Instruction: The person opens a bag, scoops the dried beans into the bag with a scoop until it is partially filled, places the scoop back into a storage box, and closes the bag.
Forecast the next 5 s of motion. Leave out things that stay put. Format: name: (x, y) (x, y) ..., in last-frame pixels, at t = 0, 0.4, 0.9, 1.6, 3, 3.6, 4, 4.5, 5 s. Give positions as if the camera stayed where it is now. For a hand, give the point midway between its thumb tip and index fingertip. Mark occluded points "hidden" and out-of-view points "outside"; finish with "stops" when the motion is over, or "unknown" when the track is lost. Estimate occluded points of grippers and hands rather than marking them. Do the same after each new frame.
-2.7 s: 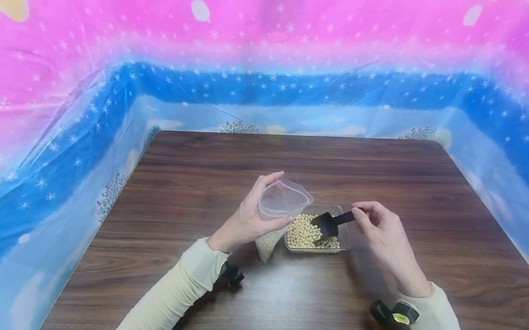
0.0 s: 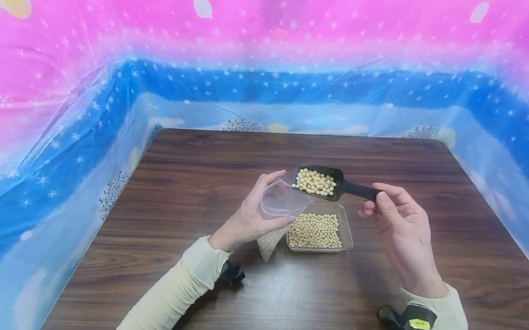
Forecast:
black plastic scoop: (330, 185) (328, 185) (330, 185) (330, 184) (328, 194) (343, 220) (337, 220) (324, 222) (333, 213)
right hand: (365, 190) (364, 190) (367, 191) (370, 190) (374, 199) (345, 201) (348, 199) (341, 210) (350, 204)

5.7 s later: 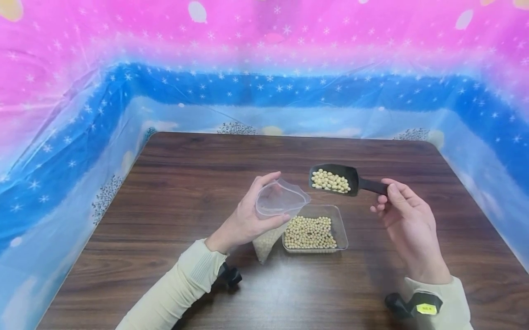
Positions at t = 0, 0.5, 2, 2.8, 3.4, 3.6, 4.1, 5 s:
black plastic scoop: (345, 182) (324, 184) (352, 203) (327, 225) (318, 226) (321, 222) (349, 190) (323, 184)
right hand: (374, 184) (361, 187) (365, 191) (340, 205) (335, 212) (338, 210) (369, 191) (360, 187)

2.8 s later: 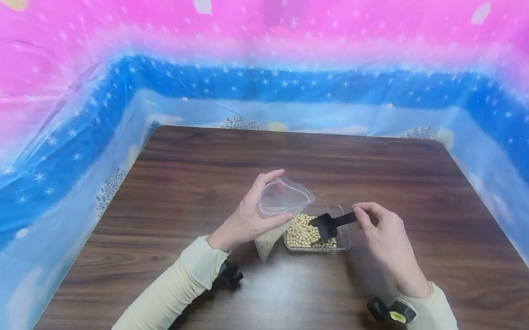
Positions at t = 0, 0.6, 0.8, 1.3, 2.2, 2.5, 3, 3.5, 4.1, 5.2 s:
black plastic scoop: (330, 225) (321, 225) (324, 221) (354, 190) (328, 184) (327, 184) (326, 185) (352, 201) (330, 217) (333, 206)
right hand: (344, 205) (339, 211) (342, 209) (375, 191) (366, 188) (367, 189) (366, 192) (374, 192) (345, 200) (351, 203)

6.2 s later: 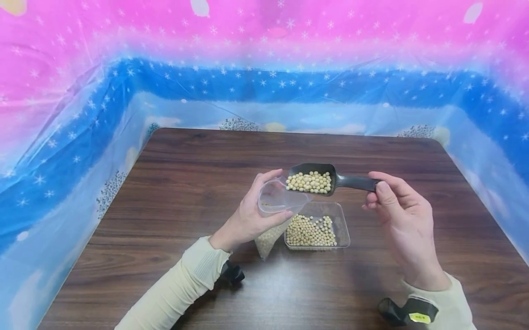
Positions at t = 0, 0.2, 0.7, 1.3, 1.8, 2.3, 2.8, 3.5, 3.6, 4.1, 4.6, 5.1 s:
black plastic scoop: (326, 181) (324, 180) (323, 180) (331, 188) (339, 217) (329, 224) (316, 227) (334, 208) (340, 202) (349, 174) (328, 179) (327, 180)
right hand: (363, 180) (361, 180) (362, 181) (372, 186) (342, 197) (341, 203) (334, 213) (354, 198) (360, 194) (382, 174) (368, 178) (368, 181)

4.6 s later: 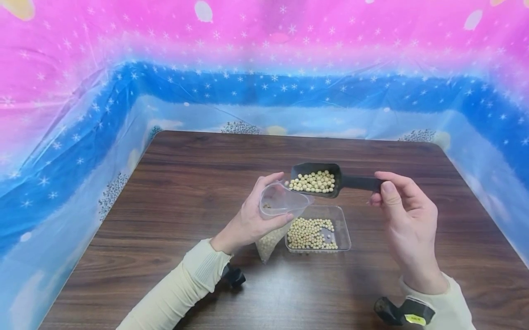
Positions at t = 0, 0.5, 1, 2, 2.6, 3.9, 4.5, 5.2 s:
black plastic scoop: (329, 182) (328, 182) (322, 187) (334, 226) (316, 229) (346, 183) (314, 192) (359, 188)
right hand: (369, 180) (368, 183) (362, 189) (345, 208) (334, 214) (377, 185) (351, 196) (391, 187)

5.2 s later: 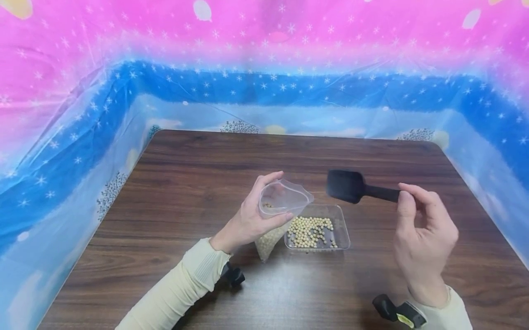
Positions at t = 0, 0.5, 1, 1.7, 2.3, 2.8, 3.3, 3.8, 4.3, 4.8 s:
clear zip bag: (278, 212) (278, 211) (278, 212) (277, 212) (278, 212) (276, 212) (271, 213) (267, 218) (254, 210) (254, 208)
black plastic scoop: (358, 188) (343, 216) (315, 221) (338, 202) (333, 183) (341, 185) (324, 231) (310, 239) stops
left hand: (281, 195) (281, 195) (281, 194) (281, 194) (281, 194) (280, 193) (276, 194) (269, 176) (236, 183) (232, 198)
right hand: (389, 187) (357, 200) (334, 209) (358, 198) (369, 183) (372, 188) (345, 215) (287, 204) (272, 203) (269, 200)

